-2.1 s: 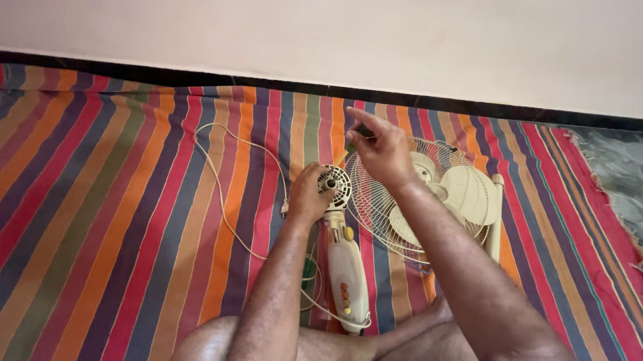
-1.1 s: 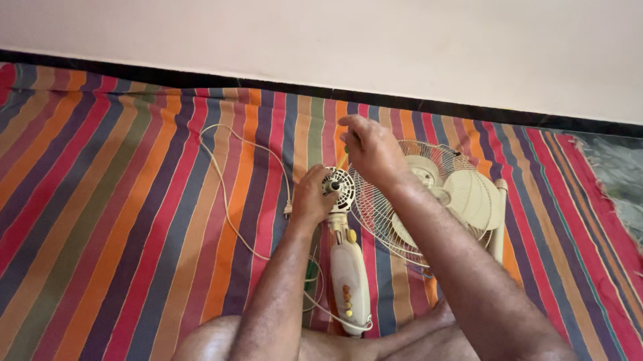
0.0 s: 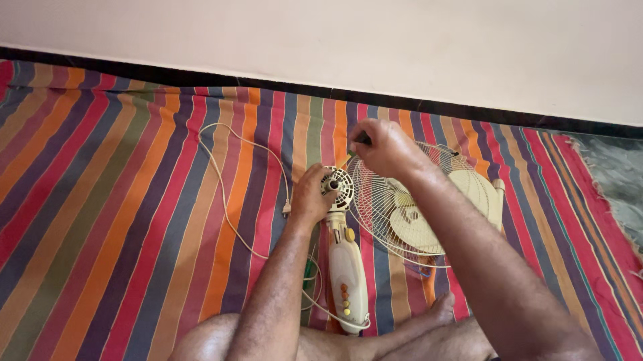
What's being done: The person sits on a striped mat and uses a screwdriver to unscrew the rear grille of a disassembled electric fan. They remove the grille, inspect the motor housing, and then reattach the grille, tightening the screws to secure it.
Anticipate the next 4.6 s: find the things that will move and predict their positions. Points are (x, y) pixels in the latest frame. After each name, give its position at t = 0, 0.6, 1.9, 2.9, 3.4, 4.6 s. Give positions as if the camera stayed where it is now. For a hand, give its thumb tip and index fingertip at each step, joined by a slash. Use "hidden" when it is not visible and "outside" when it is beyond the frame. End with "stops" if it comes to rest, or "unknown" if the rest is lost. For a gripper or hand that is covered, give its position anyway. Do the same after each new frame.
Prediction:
green-handled screwdriver: (352, 151) (352, 146) (369, 144) (350, 168) (350, 168) (344, 158)
left hand: (338, 194)/(331, 173) (336, 194)/(329, 174) (330, 199)/(304, 167) (320, 192)/(321, 181) (320, 193)/(319, 179) (327, 195)/(323, 179)
right hand: (351, 147)/(353, 139) (345, 144)/(350, 136) (374, 142)/(373, 137) (357, 165)/(364, 143) (359, 168)/(365, 146) (340, 155)/(346, 129)

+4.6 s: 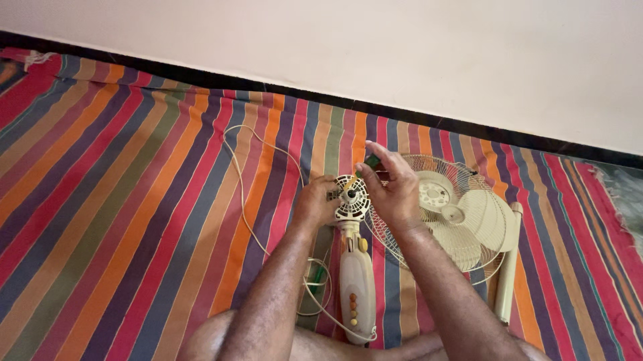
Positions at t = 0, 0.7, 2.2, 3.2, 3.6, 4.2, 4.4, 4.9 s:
green-handled screwdriver: (363, 169) (361, 168) (360, 166) (361, 168) (355, 168) (359, 167) (357, 168) (351, 164)
left hand: (342, 203)/(339, 187) (342, 203)/(341, 188) (334, 195)/(339, 187) (332, 195)/(338, 188) (336, 195)/(339, 186) (339, 189)/(343, 179) stops
right hand: (359, 166)/(367, 141) (356, 165)/(359, 141) (360, 164)/(355, 131) (362, 164)/(359, 135) (356, 167)/(340, 139) (355, 164)/(356, 145) (356, 162)/(358, 140) (358, 196)/(369, 175)

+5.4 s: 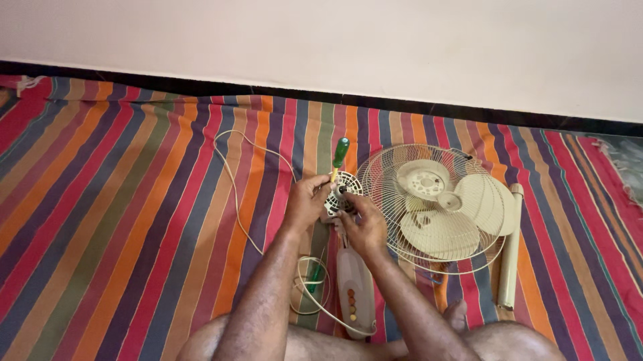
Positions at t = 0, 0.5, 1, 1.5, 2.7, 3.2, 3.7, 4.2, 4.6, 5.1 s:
green-handled screwdriver: (338, 162) (336, 147) (340, 168) (337, 165) (345, 174) (338, 179) (345, 183) (423, 217) (474, 250) (423, 277)
left hand: (334, 183)/(337, 177) (331, 175)/(331, 169) (329, 184)/(332, 177) (328, 183)/(328, 181) (334, 188)/(339, 176) (333, 198)/(339, 176) (328, 201)/(335, 179) (327, 200)/(320, 176) (323, 198)/(321, 190) (321, 196)/(320, 189)
right hand: (340, 213)/(346, 195) (342, 216)/(348, 193) (342, 217)/(346, 193) (347, 211)/(346, 195) (344, 158)/(336, 137) (342, 159)/(335, 149) (344, 164)/(349, 148) (409, 188)/(415, 177) (427, 220)/(432, 219) (388, 254)/(392, 251)

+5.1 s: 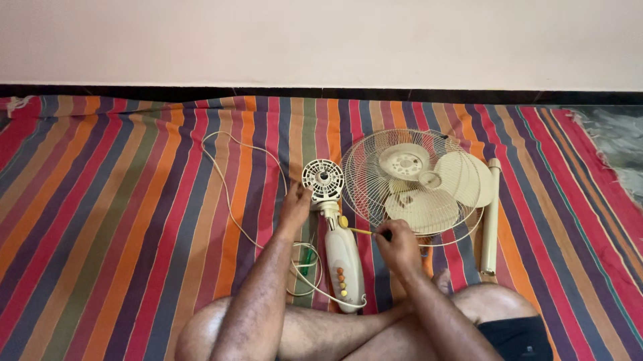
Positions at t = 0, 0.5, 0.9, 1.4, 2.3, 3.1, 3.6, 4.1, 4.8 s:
cream fan motor body with control column and cord: (325, 197) (326, 198) (324, 195) (317, 186) (326, 188) (336, 189) (344, 186) stops
left hand: (309, 187)/(309, 181) (310, 186)/(307, 175) (307, 185)/(315, 188) (303, 170)/(317, 164) (315, 179)/(289, 148) (319, 175)/(313, 151) (351, 189)/(348, 166) (346, 180)/(346, 169) (351, 186)/(348, 177)
right hand: (376, 235)/(380, 232) (337, 238)/(345, 227) (329, 238)/(337, 224) (330, 234)/(334, 214) (331, 204)/(357, 151) (348, 188)/(341, 165) (349, 185)/(348, 165) (353, 189)/(350, 160) (351, 190)/(348, 162)

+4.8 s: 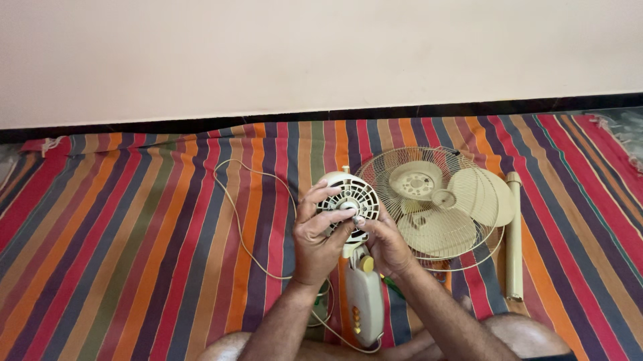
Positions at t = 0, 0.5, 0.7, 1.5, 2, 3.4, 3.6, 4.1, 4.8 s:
cream fan motor body with control column and cord: (350, 222) (351, 223) (352, 223) (352, 223) (352, 222) (349, 216) (350, 214) (348, 210) (343, 208)
left hand: (358, 221)/(355, 213) (363, 226)/(363, 213) (361, 226)/(363, 216) (363, 226)/(366, 218) (367, 230)/(363, 223) (333, 209)/(313, 181) (333, 214)/(313, 181) (331, 224)/(309, 175) (350, 248)/(311, 177)
right hand: (361, 223)/(357, 192) (364, 225)/(358, 194) (364, 223)/(358, 194) (366, 222)/(358, 196) (367, 223)/(360, 197) (369, 233)/(365, 185) (370, 239)/(367, 178) (366, 247)/(370, 175) (355, 248)/(372, 179)

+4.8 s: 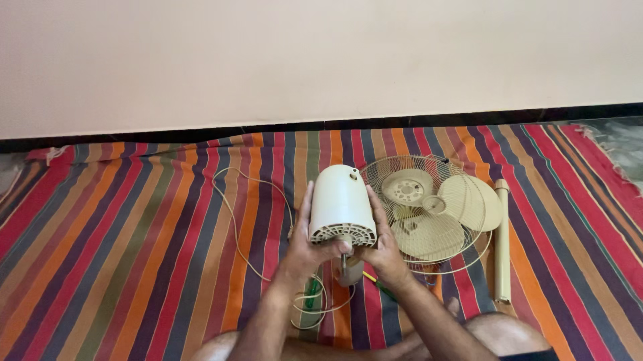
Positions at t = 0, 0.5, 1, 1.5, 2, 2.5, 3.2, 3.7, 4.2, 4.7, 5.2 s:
cream fan motor body with control column and cord: (342, 214) (338, 217) (346, 222) (356, 224) (363, 234) stops
left hand: (348, 250)/(311, 185) (349, 247)/(308, 194) (360, 255)/(312, 196) (374, 261)/(333, 193) (366, 205)/(356, 184) (364, 186)/(363, 179) (363, 184)/(363, 177) (348, 189)/(369, 175) stops
right hand: (353, 252)/(369, 186) (379, 210)/(378, 166) (359, 182)/(355, 170) (367, 185)/(362, 173) (368, 190)/(362, 176) (373, 188)/(368, 175) (374, 190)/(372, 172) (374, 191)/(379, 174) (378, 182)/(375, 173) stops

